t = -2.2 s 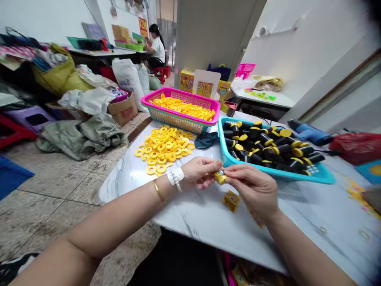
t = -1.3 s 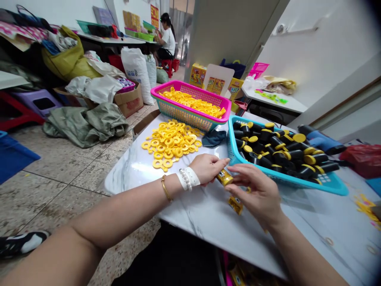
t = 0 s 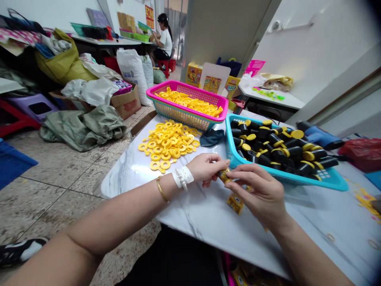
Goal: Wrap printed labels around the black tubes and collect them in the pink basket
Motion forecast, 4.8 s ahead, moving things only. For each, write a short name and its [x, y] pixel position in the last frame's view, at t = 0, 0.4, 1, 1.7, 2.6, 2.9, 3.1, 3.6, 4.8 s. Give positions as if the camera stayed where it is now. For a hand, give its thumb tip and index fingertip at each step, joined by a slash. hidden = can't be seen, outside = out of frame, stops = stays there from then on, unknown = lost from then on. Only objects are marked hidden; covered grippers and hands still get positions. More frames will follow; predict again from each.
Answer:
printed yellow label: [236, 203] [236, 203] [236, 203] [235, 198] [241, 165] [231, 156] [233, 155] [231, 160] [224, 158]
left hand: [234, 160]/[223, 170] [239, 164]/[223, 177] [236, 182]/[228, 185] [233, 192]/[232, 186] [232, 157]/[225, 162] [220, 142]/[220, 153] [221, 141]/[222, 155] [227, 145]/[223, 161] [230, 155]/[223, 159]
right hand: [231, 184]/[232, 175] [226, 189]/[224, 184] [290, 261]/[289, 265] [237, 205]/[236, 204] [246, 162]/[249, 177] [240, 148]/[239, 165] [243, 152]/[238, 168] [237, 161]/[236, 173] [265, 159]/[258, 155]

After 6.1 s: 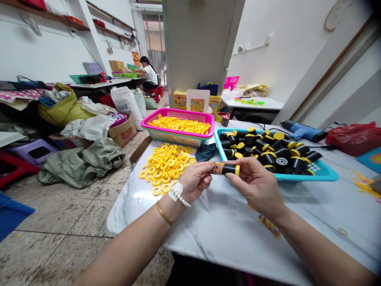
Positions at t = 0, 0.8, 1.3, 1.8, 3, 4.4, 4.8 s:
printed yellow label: [217, 168] [219, 177] [220, 171] [223, 168] [240, 210] hidden hidden
black tube with yellow cap: [230, 169] [222, 178] [223, 171] [226, 168] [243, 212] hidden hidden
left hand: [218, 164]/[215, 169] [233, 184]/[229, 176] [228, 179]/[226, 168] [222, 166]/[221, 160] [240, 193]/[238, 197] [250, 208]/[252, 199] [255, 200]/[251, 198]
right hand: [229, 174]/[231, 165] [229, 183]/[226, 179] [232, 181]/[230, 173] [233, 175]/[231, 166] [252, 216]/[250, 210] [301, 218]/[293, 214] [288, 214]/[286, 201]

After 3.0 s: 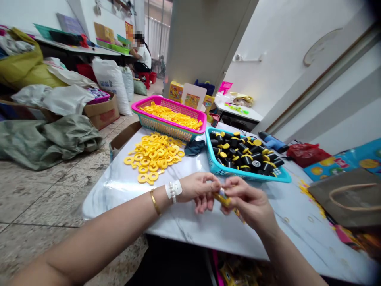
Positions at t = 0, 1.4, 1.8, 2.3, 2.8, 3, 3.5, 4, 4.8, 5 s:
black tube with yellow cap: hidden [265, 208] [264, 209] [252, 207] [255, 205] [259, 200] [270, 201] stops
printed yellow label: hidden [234, 195] [233, 195] [234, 189] [220, 186] [216, 185] [244, 200] [239, 197] [239, 197] [237, 200]
left hand: [225, 184]/[221, 189] [227, 200]/[229, 193] [231, 194]/[228, 192] [226, 188]/[224, 189] [222, 191]/[217, 183] [217, 184]/[219, 186] [237, 208]/[240, 207] [238, 201]/[231, 199] [239, 193]/[233, 198] [237, 198]/[235, 197]
right hand: [232, 204]/[231, 199] [264, 208]/[259, 206] [254, 206]/[254, 196] [256, 202]/[259, 194] [259, 205]/[255, 196] [255, 202]/[258, 194] [253, 207]/[245, 210] [242, 199]/[239, 205] [248, 197]/[242, 204] [241, 197]/[237, 203]

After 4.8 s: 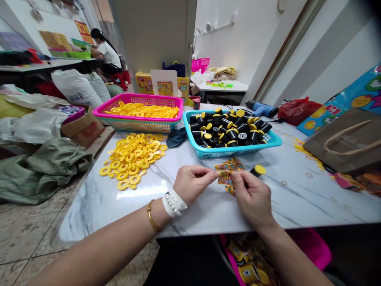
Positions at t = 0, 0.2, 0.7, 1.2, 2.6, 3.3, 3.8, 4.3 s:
black tube with yellow cap: [257, 172] [257, 172] [257, 172] [234, 175] [224, 184] stops
printed yellow label: [224, 177] [223, 181] [216, 180] [215, 173] [217, 184] [220, 181] stops
left hand: [221, 174]/[219, 180] [221, 180]/[219, 179] [219, 180]/[216, 183] [214, 171]/[211, 173] [230, 196]/[223, 186] [230, 188]/[225, 180] [229, 184]/[226, 180] [224, 175]/[218, 181]
right hand: [233, 175]/[230, 183] [227, 177]/[225, 184] [242, 172]/[244, 160] [236, 179]/[235, 169] [231, 192]/[231, 174] [230, 195]/[228, 184] [231, 196]/[230, 183] [226, 191]/[225, 184]

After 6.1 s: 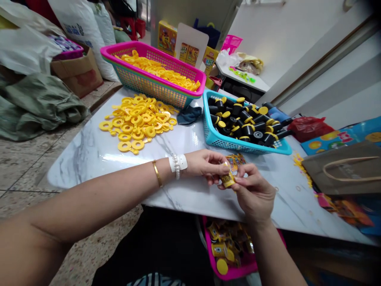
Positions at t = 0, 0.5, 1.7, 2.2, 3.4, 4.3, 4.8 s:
printed yellow label: hidden hidden [239, 181] [235, 182] [238, 168] [227, 157] [222, 147]
left hand: [238, 172]/[230, 174] [239, 171]/[225, 175] [227, 173]/[220, 175] [221, 172]/[218, 174] [233, 162]/[226, 174] [227, 152]/[217, 156] [219, 146]/[219, 146]
right hand: [233, 186]/[237, 186] [238, 180]/[238, 173] [262, 249]/[258, 247] [236, 178]/[235, 183] [242, 163]/[230, 172] [253, 130]/[247, 142] [245, 128]/[249, 118]

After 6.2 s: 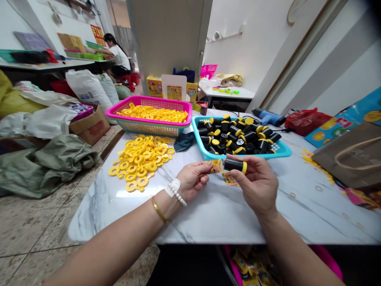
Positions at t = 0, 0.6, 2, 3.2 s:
printed yellow label: [217, 166] [218, 167] [207, 160] [210, 164]
black tube with yellow cap: [235, 165] [232, 171] [212, 162] [213, 165]
left hand: [212, 164]/[213, 166] [212, 160]/[214, 168] [220, 161]/[211, 156] [220, 162]/[213, 157]
right hand: [231, 171]/[240, 161] [225, 177]/[235, 168] [225, 165]/[221, 156] [220, 171]/[217, 163]

